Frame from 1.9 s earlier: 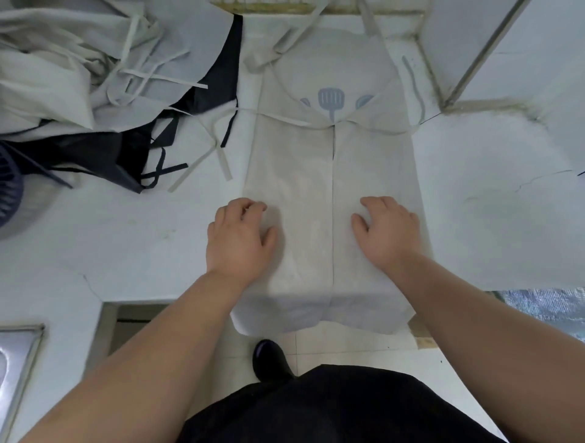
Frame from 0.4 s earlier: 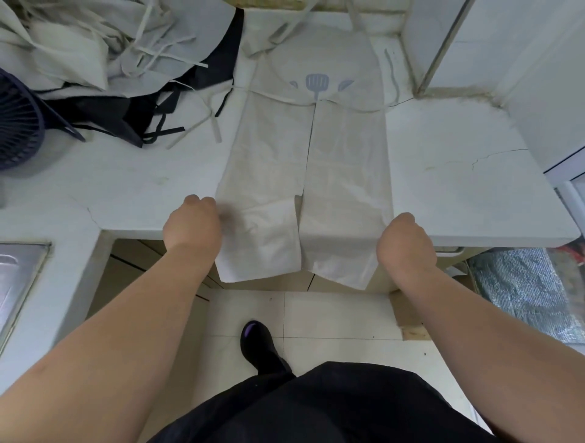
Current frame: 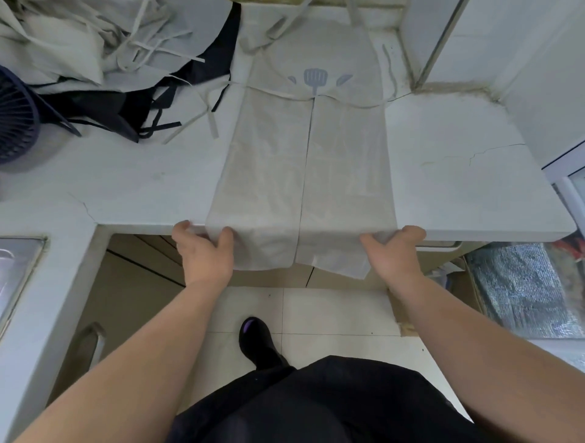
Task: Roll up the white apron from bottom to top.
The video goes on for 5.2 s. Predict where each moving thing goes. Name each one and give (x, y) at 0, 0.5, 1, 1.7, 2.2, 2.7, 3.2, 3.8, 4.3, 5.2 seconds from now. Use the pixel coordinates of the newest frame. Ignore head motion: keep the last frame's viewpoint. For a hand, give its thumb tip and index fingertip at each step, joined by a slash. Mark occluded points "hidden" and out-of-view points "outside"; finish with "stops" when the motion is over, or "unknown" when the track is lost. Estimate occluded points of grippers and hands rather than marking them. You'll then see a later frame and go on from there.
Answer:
white apron with utensil print: (308, 151) (311, 161) (315, 158) (313, 146) (313, 146) (313, 158) (313, 166) (315, 172) (310, 160) (311, 141)
left hand: (226, 228)/(189, 223) (211, 224)/(216, 236) (258, 235)/(203, 208) (260, 158)/(257, 150) (260, 155)/(246, 140) (223, 221)/(223, 245) (246, 231)/(245, 240) (238, 253)/(216, 236) (216, 242)/(222, 250) (211, 216)/(210, 208)
right hand: (365, 234)/(394, 231) (395, 234)/(394, 254) (376, 223)/(420, 210) (354, 144)/(356, 140) (362, 160)/(368, 147) (386, 233)/(405, 237) (379, 248)/(372, 251) (392, 260)/(397, 258) (389, 262)/(387, 267) (405, 239)/(422, 236)

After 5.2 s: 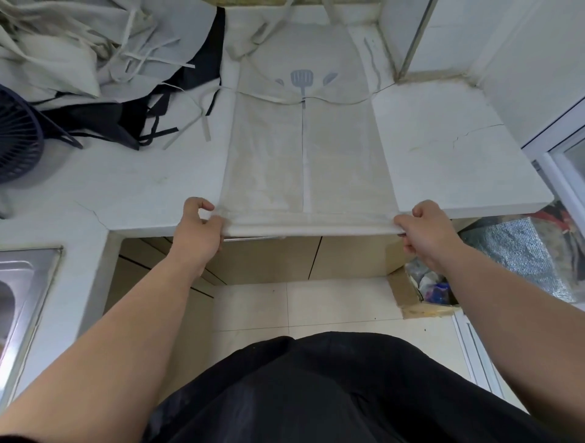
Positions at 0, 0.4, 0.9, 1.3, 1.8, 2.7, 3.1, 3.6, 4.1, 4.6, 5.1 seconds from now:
white apron with utensil print: (304, 137) (305, 129) (302, 123) (301, 124) (301, 123) (299, 122) (300, 120) (300, 110) (301, 106) (301, 106) (303, 95)
left hand: (217, 214)/(215, 208) (202, 229)/(226, 219) (218, 185)/(213, 205) (221, 189)/(212, 198) (215, 188)/(203, 188) (269, 205)/(266, 189) (260, 206)/(265, 188) (255, 165)/(251, 176) (246, 158)/(234, 139) (295, 183)/(284, 153) (272, 149)/(276, 156)
right hand: (398, 221)/(414, 216) (386, 230)/(383, 220) (387, 197)/(408, 209) (384, 193)/(398, 209) (388, 194)/(399, 202) (326, 212)/(333, 184) (337, 185)/(347, 200) (353, 180)/(349, 186) (363, 172)/(368, 163) (321, 179)/(332, 157) (347, 156)/(349, 161)

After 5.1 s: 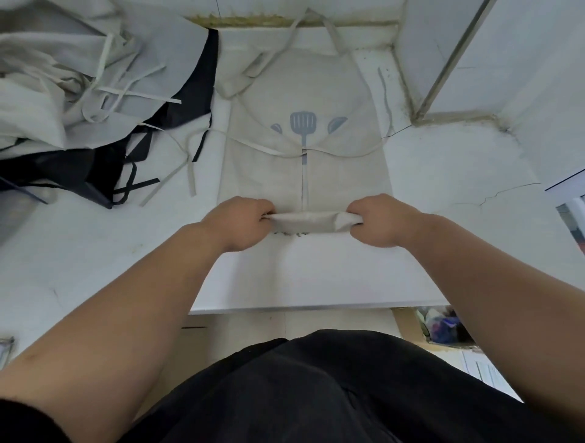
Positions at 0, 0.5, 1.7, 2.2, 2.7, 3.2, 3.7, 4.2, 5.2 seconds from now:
white apron with utensil print: (304, 149) (305, 151) (298, 140) (295, 136) (297, 131) (297, 135) (297, 134) (294, 134) (289, 113)
left hand: (265, 216)/(271, 220) (266, 208)/(282, 186) (269, 204)/(267, 211) (235, 183)/(224, 180) (274, 199)/(272, 177) (254, 183)/(268, 154) (252, 175)/(241, 151) (256, 172)/(237, 151) (230, 140)/(213, 153)
right hand: (354, 224)/(357, 230) (361, 209)/(353, 188) (345, 216)/(343, 215) (348, 176)/(361, 167) (321, 184)/(322, 166) (349, 167)/(348, 156) (360, 158)/(377, 151) (315, 201)/(324, 163) (334, 137)/(353, 134)

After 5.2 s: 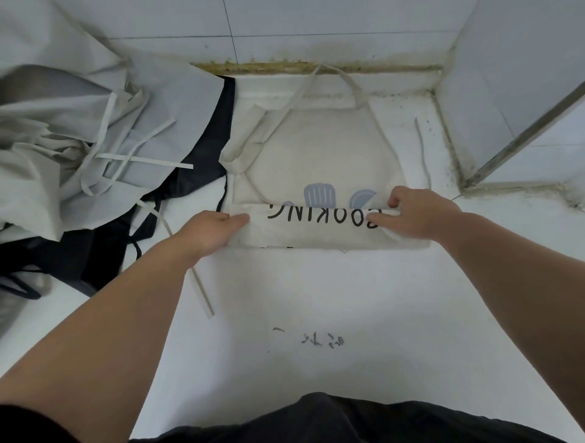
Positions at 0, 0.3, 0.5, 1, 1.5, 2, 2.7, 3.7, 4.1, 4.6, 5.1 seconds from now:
white apron with utensil print: (318, 185) (317, 185) (316, 187) (315, 186) (315, 184) (333, 231) (322, 274) (328, 278) (323, 260) (321, 257) (323, 255)
left hand: (248, 216)/(229, 233) (239, 220)/(224, 233) (233, 229)/(225, 235) (273, 236)/(286, 209) (305, 254)/(307, 214) (278, 274)/(293, 273) (263, 321)/(285, 270) (290, 300)/(286, 290) (279, 272)/(272, 237) (275, 250)/(268, 229) (271, 255)/(274, 252)
right hand: (370, 213)/(391, 207) (402, 209)/(403, 197) (397, 204)/(407, 196) (374, 208)/(369, 189) (343, 229)/(351, 222) (369, 288)/(363, 269) (380, 290)/(369, 264) (369, 297)/(396, 306) (365, 271)/(373, 239) (341, 299)/(347, 248) (368, 262)/(377, 267)

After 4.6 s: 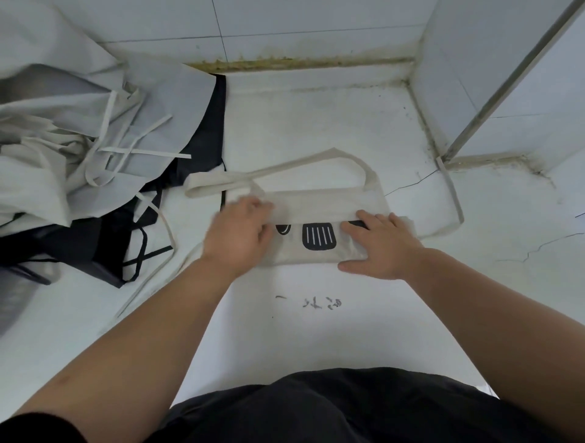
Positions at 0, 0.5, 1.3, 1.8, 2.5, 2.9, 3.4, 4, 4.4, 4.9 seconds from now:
white apron with utensil print: (316, 230) (318, 227) (313, 223) (308, 226) (314, 227) (320, 223) (321, 221) (315, 223) (311, 221) (317, 217)
left hand: (273, 224)/(265, 208) (270, 230)/(272, 229) (290, 236)/(280, 204) (244, 235)/(221, 211) (251, 224)/(223, 231) (266, 226)/(213, 216) (264, 222)/(254, 218) (281, 230)/(291, 218) (317, 232)/(301, 232) (320, 212)/(317, 216)
right hand: (336, 267)/(339, 223) (359, 231)/(367, 233) (330, 229)/(348, 200) (368, 233)/(391, 207) (378, 229)/(397, 232) (378, 226)/(390, 224) (376, 214)/(394, 209) (349, 221)/(342, 200) (317, 227)/(308, 230) (321, 195)/(323, 205)

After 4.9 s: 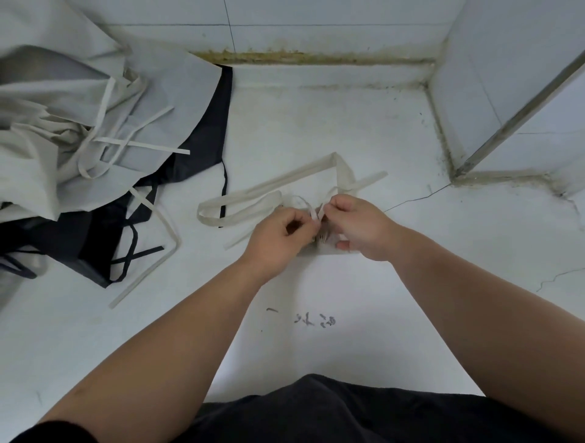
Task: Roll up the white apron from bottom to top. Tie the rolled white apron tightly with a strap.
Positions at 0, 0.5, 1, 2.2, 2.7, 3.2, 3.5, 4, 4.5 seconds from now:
left hand: (320, 223)/(316, 227) (299, 209)/(300, 210) (312, 204)/(304, 222) (309, 211)/(318, 206) (309, 207)/(314, 212) (304, 209)/(314, 208) (297, 204)/(305, 205) (282, 204)/(291, 204) (298, 222)/(298, 226)
right hand: (322, 205)/(324, 215) (317, 199)/(318, 214) (303, 205)/(309, 219) (318, 221)/(321, 226) (316, 212)/(305, 208) (322, 195)/(336, 179) (325, 206)/(325, 199) (342, 192)/(341, 196) (314, 219)/(318, 227)

